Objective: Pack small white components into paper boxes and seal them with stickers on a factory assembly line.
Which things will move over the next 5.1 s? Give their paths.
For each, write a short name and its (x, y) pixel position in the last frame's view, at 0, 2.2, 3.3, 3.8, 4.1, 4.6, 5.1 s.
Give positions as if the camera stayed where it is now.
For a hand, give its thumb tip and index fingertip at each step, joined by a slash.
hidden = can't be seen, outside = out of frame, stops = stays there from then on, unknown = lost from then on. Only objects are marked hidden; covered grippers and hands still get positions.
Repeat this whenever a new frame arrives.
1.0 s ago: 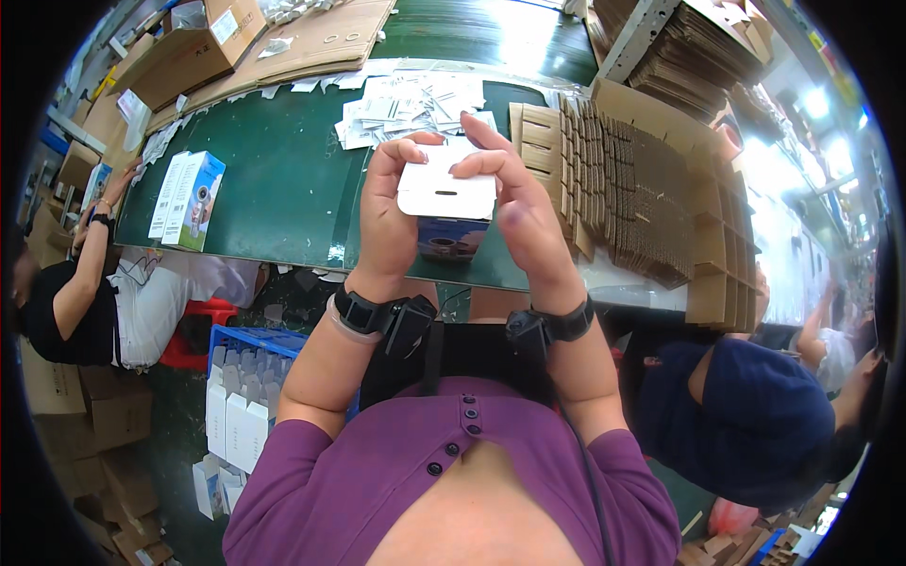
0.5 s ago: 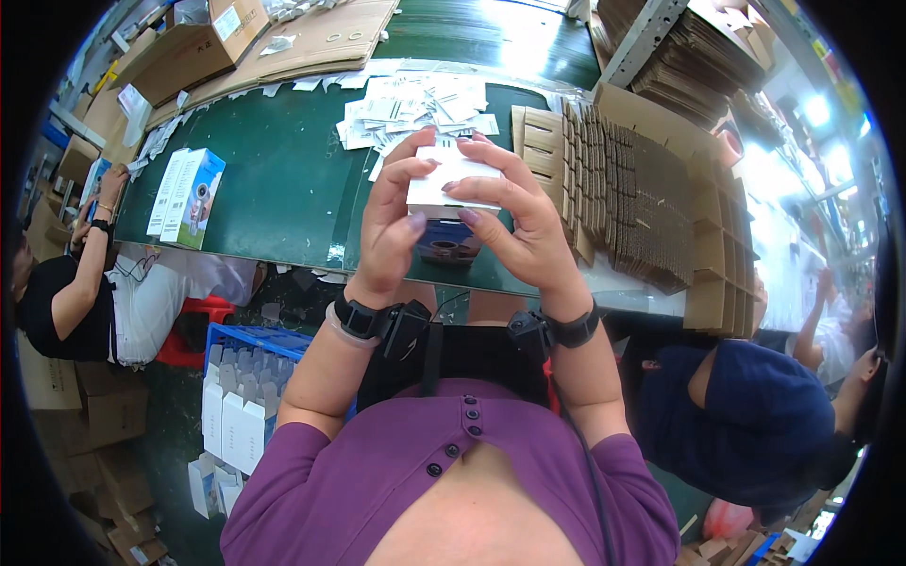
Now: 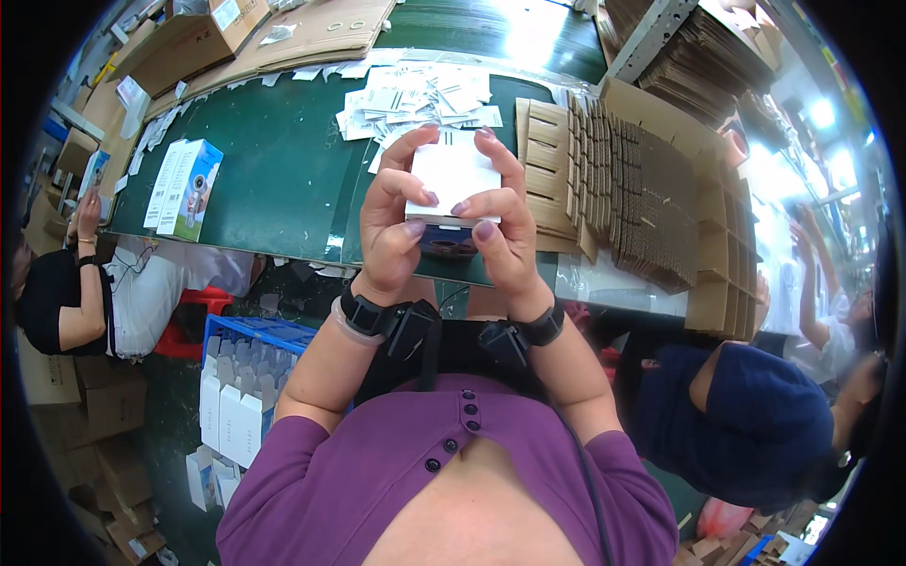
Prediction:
blue and white printed product box: (452, 195) (443, 198) (449, 197) (452, 183) (455, 185) (345, 178) (198, 180)
left hand: (417, 228)/(423, 203) (430, 198)/(441, 187) (443, 215)/(443, 191) (471, 214)/(452, 187) (472, 230)/(430, 159) (348, 237)/(302, 193) (203, 205)/(175, 194)
right hand: (475, 223)/(454, 218) (466, 222)/(465, 217) (478, 212)/(500, 188) (480, 211)/(492, 192) (490, 206)/(507, 156) (501, 215)/(524, 174) (484, 237)/(485, 209)

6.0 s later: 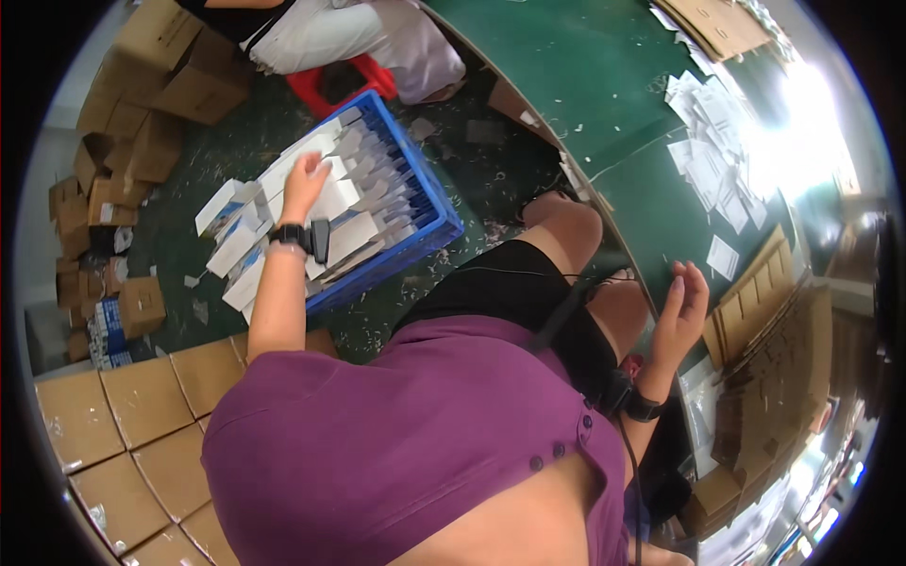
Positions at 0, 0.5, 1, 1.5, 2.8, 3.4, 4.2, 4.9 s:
blue and white printed product box: (328, 202) (330, 214) (396, 157) (650, 232) (694, 257) (689, 247) (695, 231) (663, 188)
plastic tray with white device: hidden hidden hidden (667, 255) (695, 298) (691, 311) (706, 320) (699, 268)
left hand: (329, 165)/(319, 154) (343, 228)/(327, 191) (382, 182)/(377, 124) (602, 210)/(667, 180) (643, 239)/(702, 234) (634, 235)/(687, 235) (642, 214)/(690, 192) (627, 225)/(676, 205)
right hand: (679, 283)/(686, 264) (676, 288)/(682, 274) (669, 284)/(677, 270) (623, 293)/(654, 265) (696, 320)/(713, 305) (680, 330)/(696, 335) (690, 347)/(705, 353) (672, 293)/(698, 291)

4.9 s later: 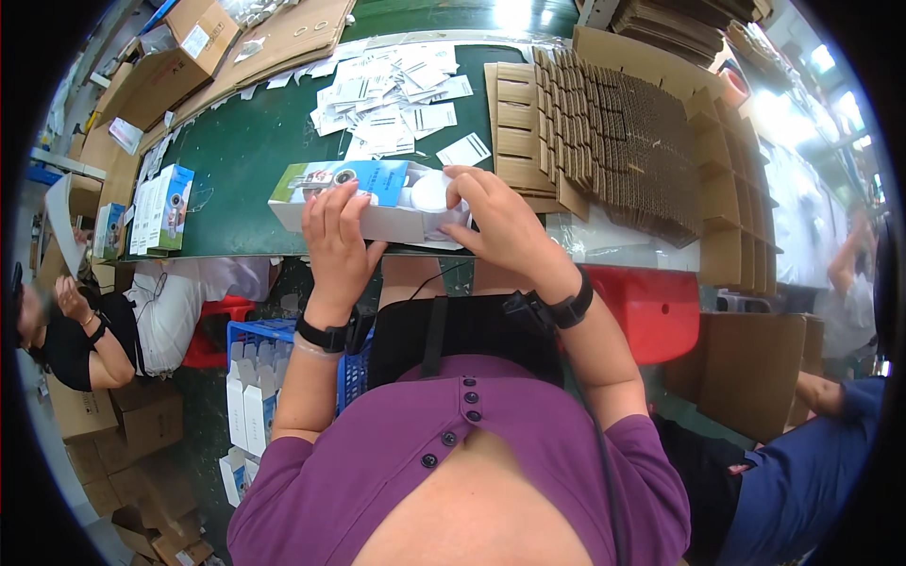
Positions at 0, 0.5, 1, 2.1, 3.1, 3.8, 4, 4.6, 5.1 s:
blue and white printed product box: (347, 198) (346, 209) (347, 211) (350, 210) (355, 204) (360, 179) (406, 152) (423, 172) (422, 178)
small white printed leaflet: (463, 151) (455, 153) (456, 142) (441, 157) (432, 189) hidden hidden hidden hidden
plastic tray with white device: (430, 195) (443, 200) (443, 200) (443, 200) (447, 198) (441, 146) (402, 129) (419, 149) (421, 161)
left hand: (380, 235)/(365, 194) (414, 237)/(403, 163) (416, 239)/(404, 168) (407, 168)/(400, 157) (432, 223)/(414, 156) (428, 200)/(378, 119) (435, 192)/(368, 100) (337, 163)/(353, 111) (384, 152)/(403, 116)
right hand: (450, 228)/(458, 202) (464, 155)/(460, 137) (473, 146)/(472, 130) (476, 162)/(480, 147) (452, 191)/(443, 176) (501, 178)/(508, 138) (470, 180)/(488, 120) (475, 127)/(445, 105) (453, 137)/(429, 119)

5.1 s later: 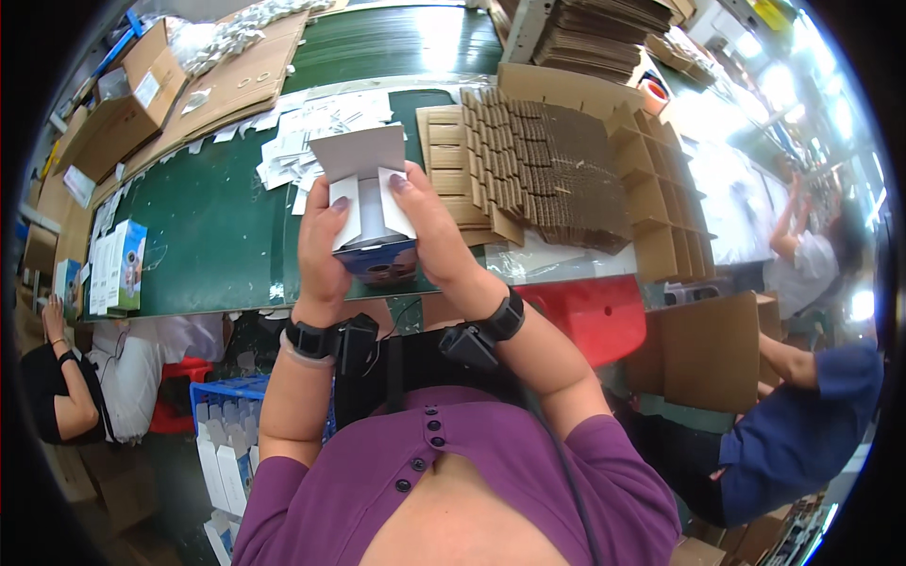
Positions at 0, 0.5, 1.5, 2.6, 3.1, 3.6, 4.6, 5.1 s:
blue and white printed product box: (372, 224) (394, 212) (385, 214) stops
plastic tray with white device: (371, 208) (391, 192) hidden hidden hidden hidden hidden hidden
left hand: (336, 202)/(351, 166) (366, 191)/(369, 154) (352, 203)/(359, 174) (371, 219)/(373, 198) (368, 231)/(372, 210) (360, 225)/(365, 215) (362, 207)/(375, 181) (357, 206)/(373, 182)
right hand: (398, 183)/(374, 168) (412, 178)/(399, 156) (405, 219)/(388, 203) (414, 205)/(390, 190) (419, 214)/(396, 183) (416, 212)/(395, 181) (408, 228)/(396, 217) (407, 235)/(397, 229)

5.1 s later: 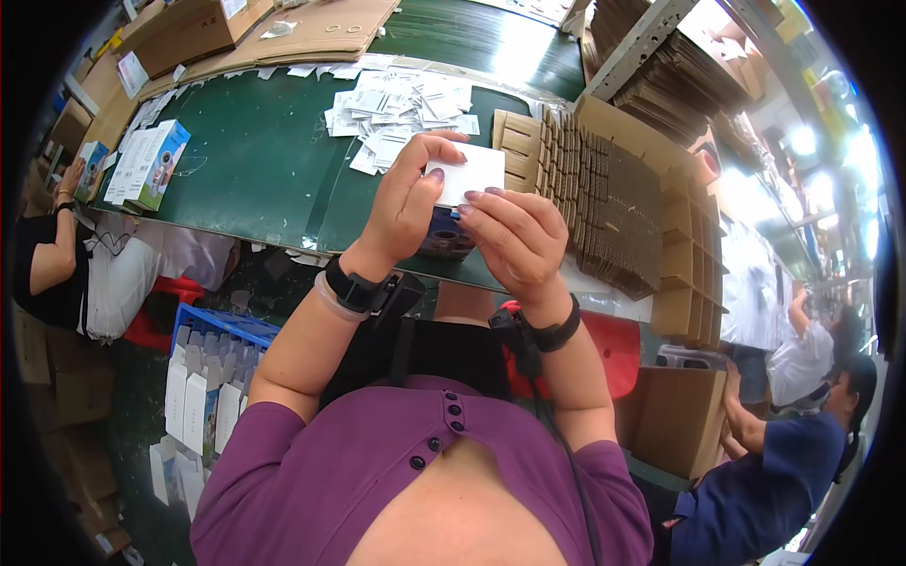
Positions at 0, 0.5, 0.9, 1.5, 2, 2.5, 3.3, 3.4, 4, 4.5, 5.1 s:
blue and white printed product box: (459, 192) (464, 197) (480, 194) (473, 193) (484, 189) (482, 185) (390, 212) (253, 213) (202, 190) (153, 191) (148, 190)
left hand: (431, 177)/(452, 161) (438, 177)/(456, 165) (455, 214)/(456, 198) (454, 213)/(449, 198) (458, 211)/(452, 196) (460, 211)/(450, 192) (427, 251)/(384, 166) (348, 232)/(278, 164) (258, 223)/(244, 192) (223, 197)/(197, 183) (219, 391)/(202, 381)
right hand: (468, 221)/(466, 211) (474, 218)/(469, 214) (475, 220)/(475, 214) (474, 221)/(468, 215) (475, 216)/(506, 212) (474, 215)/(502, 214) (519, 226)/(533, 210) (518, 227)/(523, 215) (469, 244)/(472, 241) (481, 252)/(481, 249) (495, 252)/(494, 249)

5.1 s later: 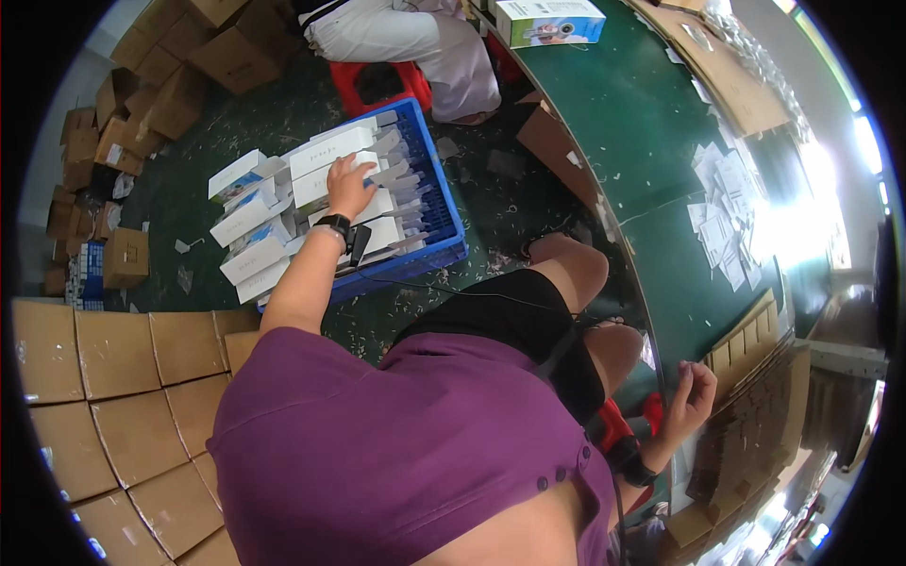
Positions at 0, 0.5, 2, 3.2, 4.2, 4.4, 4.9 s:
blue and white printed product box: (334, 180) (447, 144) (813, 364) (737, 309) (735, 282) (732, 270) (740, 268)
plastic tray with white device: hidden hidden (737, 291) (701, 314) (689, 302) (695, 308) (697, 312)
left hand: (368, 186)/(365, 165) (380, 101)/(397, 97) (702, 320)/(749, 237) (661, 302)/(721, 273) (653, 281)/(708, 249) (648, 269)/(705, 236) (658, 283)/(702, 266)
right hand: (687, 370)/(688, 368) (676, 366)/(680, 364) (713, 341)/(745, 337) (702, 319)/(717, 313) (701, 337)/(728, 326) (705, 350)/(733, 338) (746, 307)/(753, 296)

